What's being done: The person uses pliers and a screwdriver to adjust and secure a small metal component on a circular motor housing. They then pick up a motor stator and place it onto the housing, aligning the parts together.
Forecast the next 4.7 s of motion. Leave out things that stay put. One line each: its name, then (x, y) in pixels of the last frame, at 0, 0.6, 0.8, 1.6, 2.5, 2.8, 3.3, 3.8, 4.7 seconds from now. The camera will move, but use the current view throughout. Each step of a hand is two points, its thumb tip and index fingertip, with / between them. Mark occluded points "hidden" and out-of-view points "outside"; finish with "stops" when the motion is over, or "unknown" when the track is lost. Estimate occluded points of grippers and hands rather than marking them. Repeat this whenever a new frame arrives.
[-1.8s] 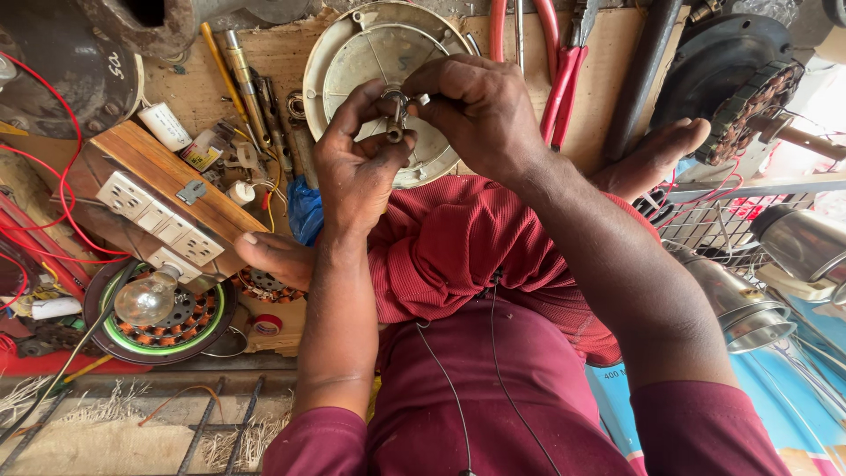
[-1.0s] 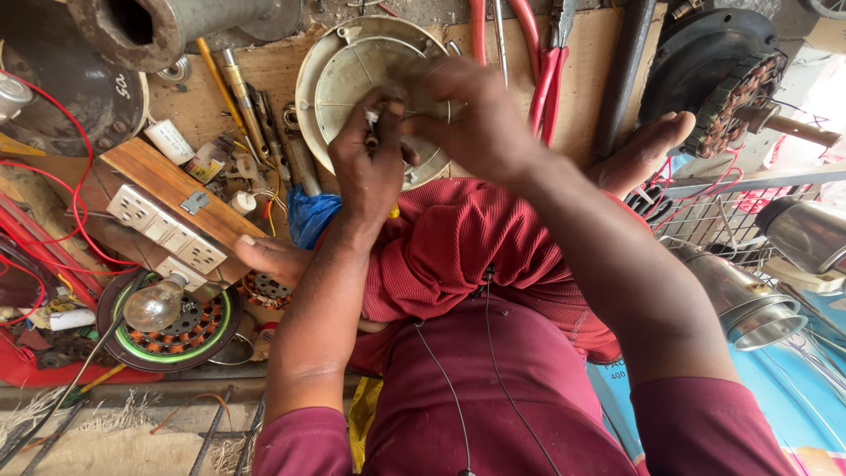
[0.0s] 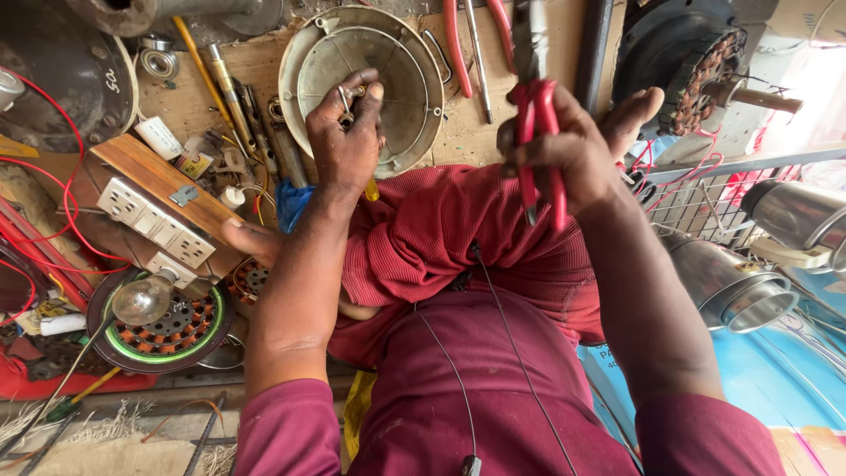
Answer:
cream circular motor housing with shaft: (362, 93) (351, 88) (350, 79) (369, 92) (380, 94) stops
red-handled combination pliers: (535, 106) (454, 67) (466, 52) (391, 38) (407, 34) (412, 33) (407, 33) (421, 63) (407, 68)
thin metal pin with white sleeve: (345, 99) (340, 103) (340, 102) (361, 110) (362, 91) (363, 93) (368, 90) (372, 82) (361, 87)
left hand: (377, 88)/(375, 72) (374, 91)/(371, 70) (376, 93)/(374, 73) (384, 111)/(393, 95) (388, 96)/(389, 96) (390, 100)/(388, 98) (378, 114)/(388, 98) (381, 115)/(384, 106) (387, 109)/(378, 118)
right hand: (522, 153)/(518, 92) (440, 121)/(434, 54) (440, 91)/(446, 49) (374, 109)/(355, 83) (390, 89)/(371, 80) (385, 92)/(368, 77) (381, 97)/(366, 84) (379, 95)/(370, 81) (361, 104)/(370, 87)

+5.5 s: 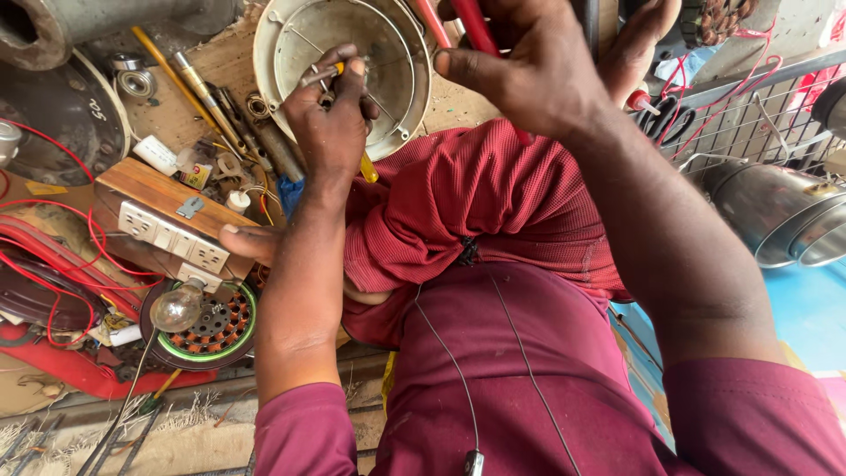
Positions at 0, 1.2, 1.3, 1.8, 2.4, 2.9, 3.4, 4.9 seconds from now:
cream circular motor housing with shaft: (342, 73) (352, 71) (352, 72) (332, 76) (320, 75) (324, 73) (326, 68) (327, 65)
red-handled combination pliers: (476, 29) (373, 39) (373, 40) (395, 35) (341, 11) outside outside outside
yellow-handled screwdriver: (365, 164) (366, 160) (366, 161) (367, 165) (358, 161) (362, 130) (371, 106) (360, 121)
thin metal pin with white sleeve: (320, 75) (337, 61) (337, 62) (322, 84) (313, 75) (351, 13) (363, 30) (387, 34)
left hand: (359, 64)/(357, 49) (366, 73)/(367, 77) (367, 74)/(367, 76) (361, 73)/(358, 56) (350, 62)/(352, 52) (308, 82)/(306, 54) (367, 107)/(289, 53) (361, 119)/(279, 62)
right hand: (437, 70)/(466, 46) (340, 74)/(339, 60) (341, 75)/(340, 59) (371, 91)/(381, 20) (331, 90)/(312, 34) (346, 47)/(364, 29) (352, 56)/(370, 41) (369, 54)/(379, 41)

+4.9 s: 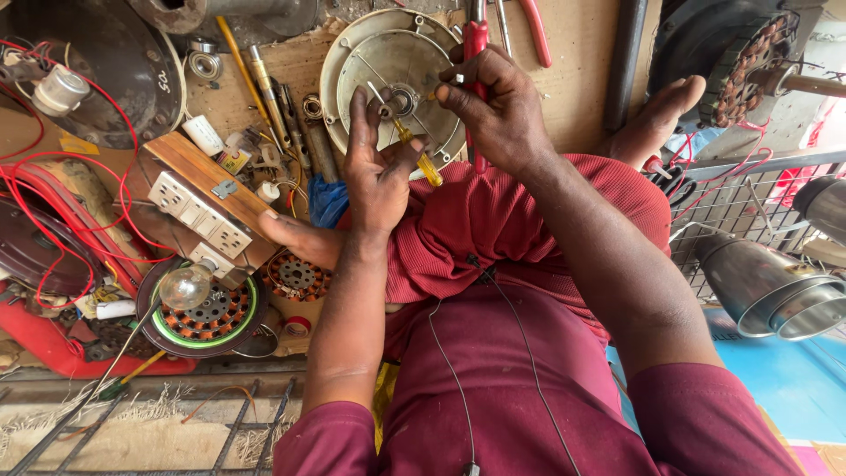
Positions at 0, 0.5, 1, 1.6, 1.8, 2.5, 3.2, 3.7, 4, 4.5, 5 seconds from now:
cream circular motor housing with shaft: (398, 95) (398, 97) (398, 101) (393, 110) (393, 103) (379, 147) (376, 124) (394, 162) (404, 174) (425, 192) (417, 194)
red-handled combination pliers: (475, 42) (462, 45) (437, 60) (501, 96) (507, 104) (451, 202) (490, 86) (443, 115) (471, 119) (481, 143) (477, 141)
yellow-handled screwdriver: (414, 147) (418, 155) (394, 190) (400, 190) (402, 188) (419, 218) (378, 217) (382, 230) (381, 240) (404, 236) (398, 244)
thin metal pin with white sleeve: (457, 79) (442, 86) (416, 107) (389, 101) (387, 93) (378, 105) (368, 118) (395, 113) (423, 111) (458, 129) (457, 136)
left hand: (416, 145)/(357, 85) (423, 135)/(400, 84) (421, 107)/(433, 88) (415, 100)/(418, 89) (412, 100)/(415, 89) (414, 102)/(413, 85) (399, 127)/(401, 108) (412, 137)/(414, 145) (423, 148)/(430, 132) (447, 170)/(449, 126) (450, 180)/(454, 154)
right hand: (439, 92)/(449, 83) (428, 103)/(435, 86) (415, 122)/(413, 100) (484, 164)/(501, 65) (489, 179)/(522, 67) (470, 218)/(420, 145) (457, 160)/(450, 103) (390, 146)/(387, 133) (412, 144)/(415, 126) (433, 161)/(439, 151) (437, 168)/(446, 154)

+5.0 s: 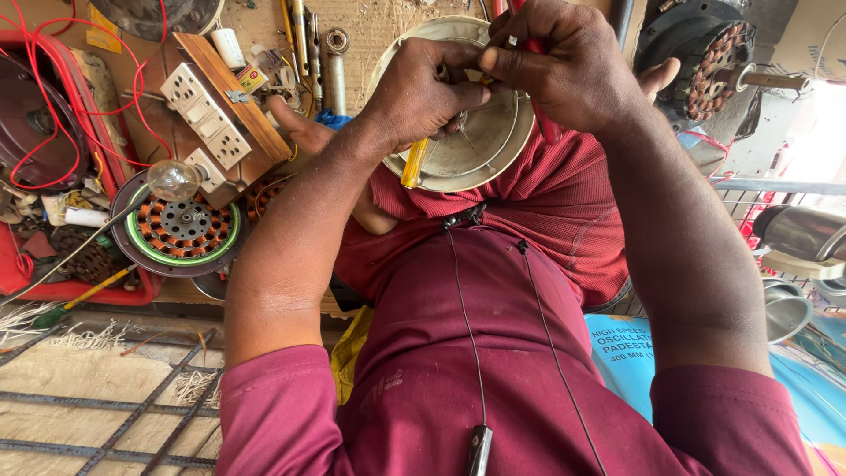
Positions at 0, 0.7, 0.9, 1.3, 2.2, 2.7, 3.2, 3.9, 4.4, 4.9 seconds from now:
cream circular motor housing with shaft: (449, 106) (451, 107) (454, 107) (453, 109) (457, 94) (449, 55) (450, 56) (454, 63) (460, 72) (457, 74)
red-handled combination pliers: (531, 42) outside outside (543, 50) (555, 101) (544, 67) (534, 78) outside stops
yellow-handled screwdriver: (416, 156) (410, 160) (414, 160) (422, 177) (426, 182) (432, 161) (432, 163) (428, 164) stops
thin metal pin with white sleeve: (509, 42) (497, 62) (495, 66) (488, 76) (480, 69) (485, 33) (481, 53) hidden hidden hidden
left hand: (487, 94)/(495, 72) (499, 93)/(485, 99) (500, 90)/(491, 100) (502, 93)/(500, 105) (500, 80)/(501, 91) (501, 52)/(504, 37) (498, 59)/(506, 49) (492, 59)/(489, 74) (495, 56)/(500, 57) (491, 71)/(504, 46)
right hand: (487, 62)/(496, 56) (478, 76)/(491, 58) (473, 81)/(481, 55) (537, 150)/(541, 42) (544, 201)/(558, 75) (538, 176)/(531, 76) (530, 168)/(512, 90) (475, 76)/(472, 28) (478, 66)/(471, 30) (497, 66)/(478, 38)

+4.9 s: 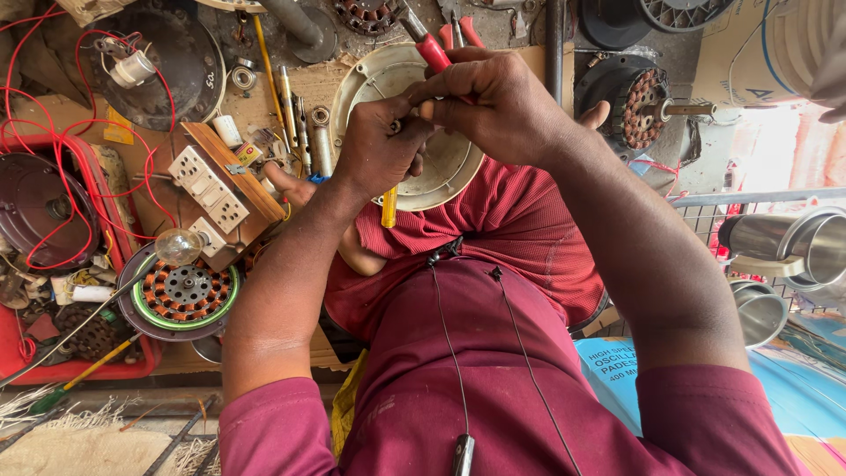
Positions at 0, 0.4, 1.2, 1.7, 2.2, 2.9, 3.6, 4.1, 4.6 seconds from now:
cream circular motor housing with shaft: (407, 128) (408, 127) (414, 127) (414, 126) (414, 127) (400, 126) (369, 90) (378, 103) (380, 106)
red-handled combination pliers: (431, 52) (433, 50) (422, 56) (419, 55) (419, 53) (516, 37) (501, 48) (407, 27) (425, 4)
yellow-handled screwdriver: (390, 202) (391, 201) (392, 202) (393, 202) (392, 202) (391, 191) (366, 169) (368, 192) (364, 189)
thin metal pin with white sleeve: hidden hidden hidden hidden hidden (420, 96) (390, 56) (390, 75) (391, 95)
left hand: (433, 122)/(440, 104) (437, 120)/(442, 126) (436, 124)/(437, 132) (438, 122)/(437, 132) (438, 119)/(438, 128) (430, 102)/(434, 88) (408, 70)/(414, 80) (408, 94)/(411, 106) (420, 102)/(420, 94)
right hand: (431, 113)/(413, 95) (433, 112)/(416, 100) (425, 123)/(410, 104) (419, 120)/(409, 104) (423, 120)/(414, 102) (524, 126)/(504, 8) (488, 132)/(486, 27) (392, 100)/(382, 70) (397, 81)/(405, 62)

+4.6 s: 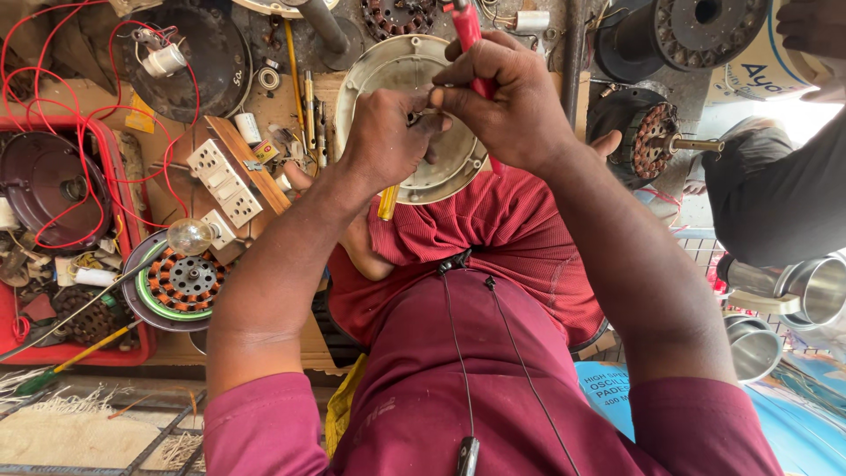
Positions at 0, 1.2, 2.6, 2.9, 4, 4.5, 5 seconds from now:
cream circular motor housing with shaft: (412, 120) (425, 117) (407, 97) (409, 82) (451, 73) (492, 68) (525, 52)
red-handled combination pliers: (468, 29) (463, 43) (533, 270) stops
yellow-handled screwdriver: (389, 198) (397, 200) (428, 135) (441, 105) (477, 34) (518, 52) (576, 9)
thin metal pin with white sleeve: (426, 111) hidden (413, 83) (386, 70) (348, 117) (340, 119) (351, 77)
left hand: (452, 121)/(452, 112) (445, 115)/(448, 122) (421, 83)/(423, 82) (400, 65)/(401, 78) (345, 107)/(350, 104) (342, 109)/(345, 101) (361, 76)/(349, 47)
right hand: (435, 100)/(444, 83) (432, 118)/(438, 92) (516, 188)/(517, 171) (461, 121)/(466, 103) (484, 37)/(478, 29) (536, 56)/(528, 28) (621, 15)/(603, 8)

